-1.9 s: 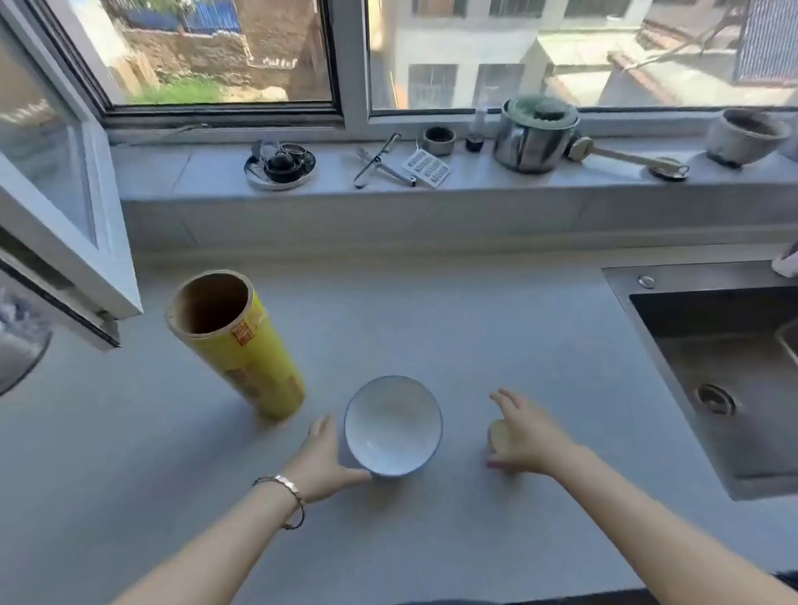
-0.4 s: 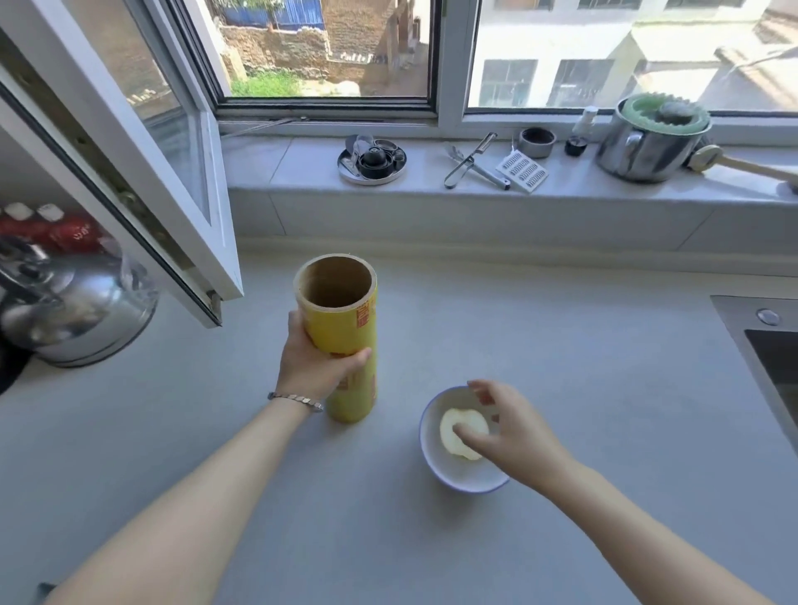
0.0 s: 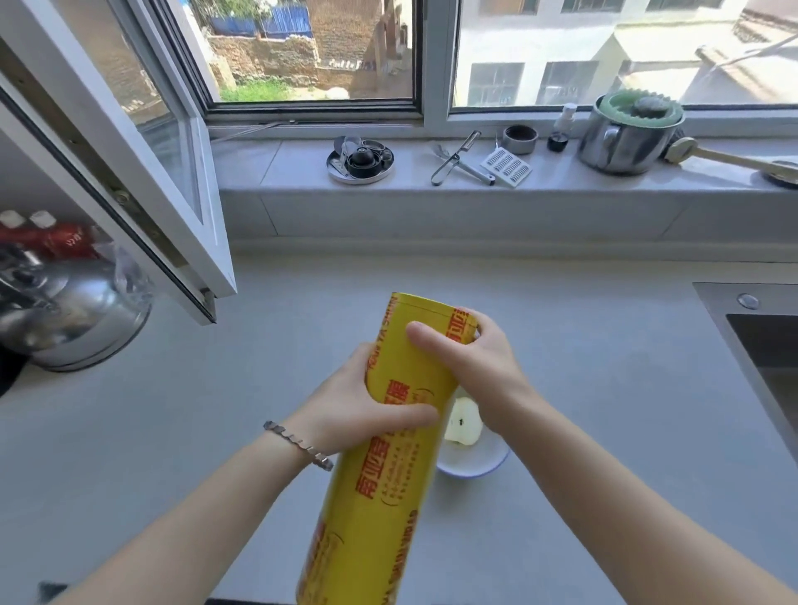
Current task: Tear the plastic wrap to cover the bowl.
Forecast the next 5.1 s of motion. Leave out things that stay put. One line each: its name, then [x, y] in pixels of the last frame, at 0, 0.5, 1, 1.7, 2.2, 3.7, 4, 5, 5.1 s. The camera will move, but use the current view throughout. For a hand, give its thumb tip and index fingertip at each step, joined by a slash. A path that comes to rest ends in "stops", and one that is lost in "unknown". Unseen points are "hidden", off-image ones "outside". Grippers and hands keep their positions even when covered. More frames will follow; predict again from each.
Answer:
yellow plastic wrap roll: [384, 449] [420, 488] [436, 512] [416, 508] [421, 511] [422, 467] [420, 456] [408, 427] [405, 426]
clear plastic wrap sheet: hidden hidden hidden hidden [504, 426] [480, 403] [478, 400] [466, 404] [467, 400]
left hand: [437, 415]/[412, 349] [460, 484]/[433, 402] [477, 525]/[445, 426] [475, 492]/[424, 407] [470, 492]/[423, 420] [451, 459]/[417, 406] [450, 449]/[412, 396] [439, 417]/[388, 373] [434, 414]/[389, 373]
right hand: [400, 328]/[435, 309] [481, 399]/[484, 391] [501, 421]/[510, 413] [501, 412]/[501, 428] [502, 426]/[492, 469] [472, 434]/[474, 469] [463, 446]/[468, 455] [461, 480]/[469, 499] [472, 475]/[471, 497]

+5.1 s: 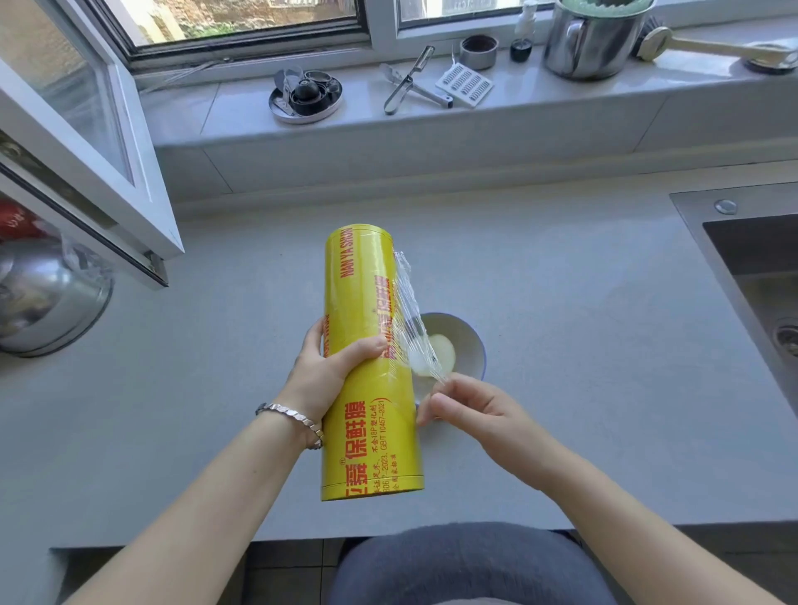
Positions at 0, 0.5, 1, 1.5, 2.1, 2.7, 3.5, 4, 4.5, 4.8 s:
white bowl with blue rim: [446, 357] [446, 357] [446, 357] [446, 357] [446, 357] [471, 370] [434, 385] stops
yellow plastic wrap roll: [367, 363] [367, 358] [380, 358] [408, 320] [457, 316] [451, 320] [408, 341] [414, 344] stops
clear plastic wrap sheet: [416, 327] [415, 339] [422, 325] [464, 316] [483, 363] [465, 382] [428, 386] [428, 387] [435, 390] [435, 391]
left hand: [386, 346]/[348, 314] [386, 340]/[346, 310] [396, 331]/[364, 315] [453, 318]/[369, 265] [490, 325]/[440, 256] [470, 318]/[430, 263] [429, 362]/[384, 291] [431, 366]/[393, 295] [435, 366]/[395, 295] [437, 367]/[396, 295]
right hand: [426, 398]/[426, 419] [409, 417]/[422, 423] [443, 373]/[443, 401] [490, 364]/[500, 390] [497, 389]/[502, 410] [470, 352]/[454, 348] [461, 385]/[455, 376] [453, 318]/[448, 321] [472, 355]/[469, 361] [472, 360]/[455, 354]

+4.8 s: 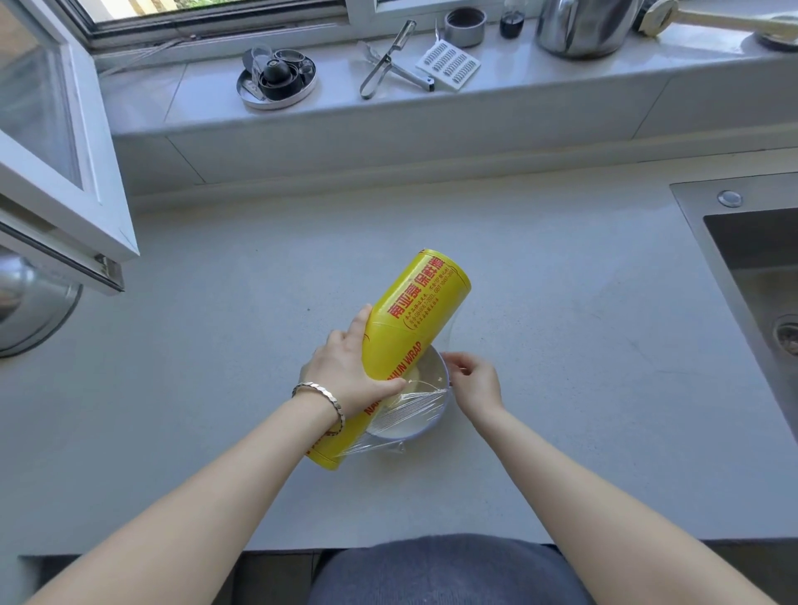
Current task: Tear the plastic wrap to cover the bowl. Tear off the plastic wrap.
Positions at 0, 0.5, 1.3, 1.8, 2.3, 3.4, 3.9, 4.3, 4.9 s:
white bowl with blue rim: [410, 397] [410, 397] [410, 397] [409, 395] [444, 401] [429, 404] stops
yellow plastic wrap roll: [390, 354] [376, 359] [316, 383] [323, 415] [322, 432] [327, 433] [317, 428] [321, 433] [317, 435]
clear plastic wrap sheet: [410, 399] [404, 399] [398, 383] [405, 390] [431, 394] [422, 404] [412, 398] [411, 401] [406, 413]
left hand: [408, 378]/[366, 300] [395, 373]/[352, 304] [357, 365]/[291, 339] [350, 375]/[305, 390] [355, 398]/[282, 354] [362, 320]/[365, 329] [346, 319]/[349, 333] [356, 329]/[345, 344] [342, 350]/[283, 335]
right hand: [450, 367]/[433, 360] [442, 372]/[422, 367] [443, 368]/[443, 387] [453, 363]/[447, 378] [484, 366]/[475, 358] [371, 326]/[379, 334] [363, 323]/[369, 340] [365, 336]/[378, 346] [352, 350]/[364, 352]

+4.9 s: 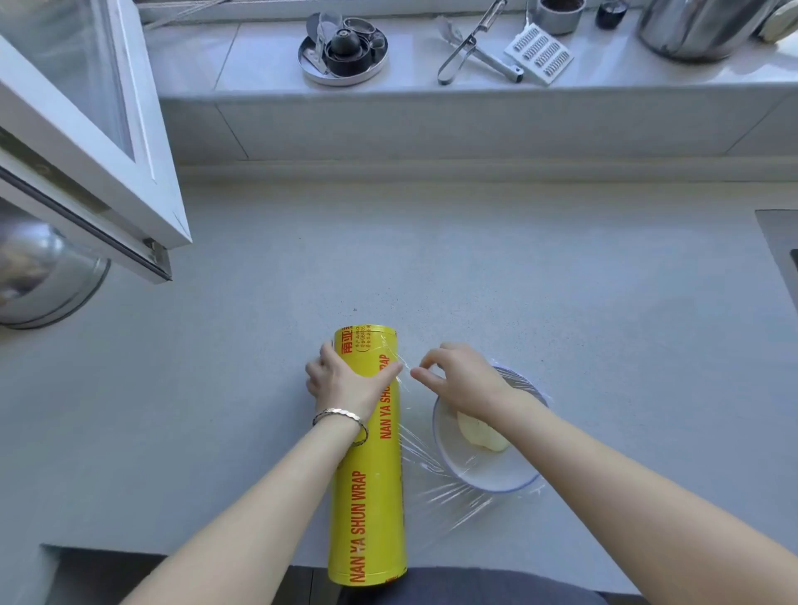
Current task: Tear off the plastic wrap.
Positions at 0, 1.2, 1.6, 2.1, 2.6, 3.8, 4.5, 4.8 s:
yellow plastic wrap roll: [367, 454] [386, 462] [380, 462] stops
clear plastic wrap sheet: [466, 440] [471, 451] [470, 441] [468, 449] [462, 447] [489, 438] stops
left hand: [399, 364]/[332, 339] [411, 368]/[347, 350] [403, 367]/[345, 351] [396, 368]/[345, 353] [391, 365]/[342, 351] [391, 366]/[337, 352] [398, 403]/[347, 399] [392, 403]/[347, 399]
right hand: [411, 366]/[419, 367] [421, 371]/[419, 367] [413, 373]/[416, 384] [400, 383]/[421, 402] [426, 378]/[421, 374] [416, 425]/[401, 425] [401, 445]/[414, 462] [411, 441]/[418, 462]

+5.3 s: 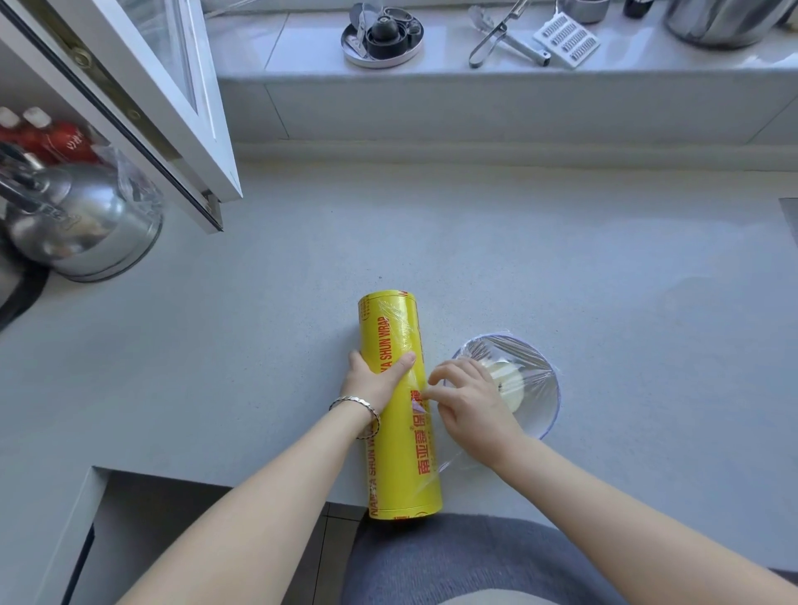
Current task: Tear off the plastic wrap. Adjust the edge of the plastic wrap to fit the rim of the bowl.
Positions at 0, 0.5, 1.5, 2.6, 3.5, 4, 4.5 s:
yellow plastic wrap roll: [398, 404] [398, 405] [340, 366] [348, 375] [333, 377] [389, 319] [409, 318]
clear plastic wrap sheet: [505, 387] [504, 389] [507, 390] [486, 395] [507, 392] stops
left hand: [412, 355]/[368, 353] [412, 355]/[369, 354] [343, 318]/[309, 335] [380, 375]/[311, 357] [348, 358]/[311, 354] [383, 276]/[371, 279] [443, 315]/[393, 268]
right hand: [439, 398]/[422, 407] [409, 436]/[440, 445] [442, 421]/[453, 439] [397, 439]/[410, 454] [423, 407]/[429, 382] [387, 313]/[403, 304] [405, 238]/[430, 217]

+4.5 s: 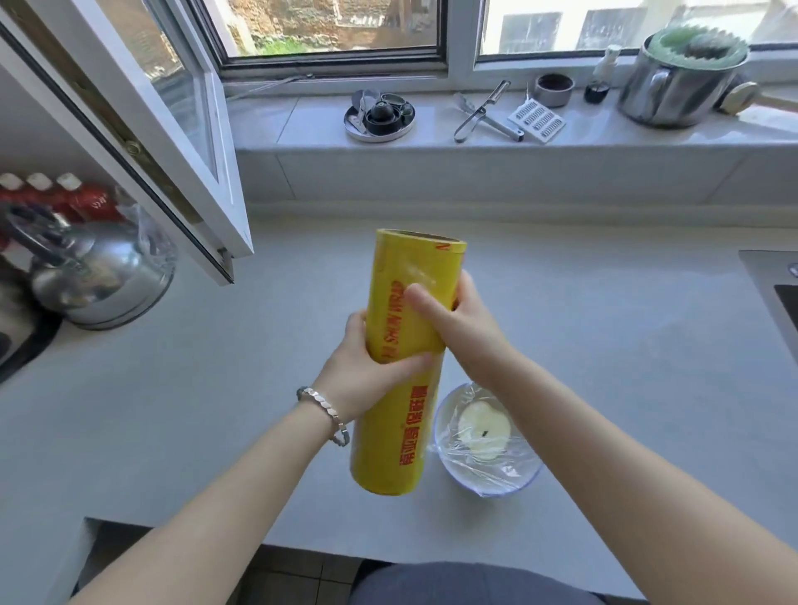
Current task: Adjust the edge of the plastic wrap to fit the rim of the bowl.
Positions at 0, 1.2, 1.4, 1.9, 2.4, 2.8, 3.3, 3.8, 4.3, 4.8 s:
white bowl with blue rim: [489, 439] [489, 439] [489, 439] [489, 439] [489, 439] [489, 439] [489, 439] [489, 439] [489, 439] [472, 418]
yellow plastic wrap roll: [404, 362] [348, 276] stops
clear plastic wrap sheet: [487, 438] [479, 449] [479, 453] [475, 448] [476, 448] [476, 445] [475, 443] [474, 438] [465, 430] [458, 442]
left hand: [434, 359]/[389, 316] [435, 421]/[435, 418] [432, 410]/[438, 412] [432, 397]/[443, 400] [432, 404]/[445, 408] [434, 410]/[447, 413] [455, 425]/[445, 431] [432, 398]/[434, 409] [422, 376]/[427, 392] [415, 393]/[412, 388]
right hand: [399, 291]/[421, 271] [520, 428]/[521, 432] [518, 455]/[530, 426] [493, 410]/[492, 419] [498, 418]/[500, 425] [504, 407]/[506, 416] [480, 408]/[485, 409] [465, 376]/[475, 387] [475, 365]/[482, 377] [484, 380]/[488, 406]

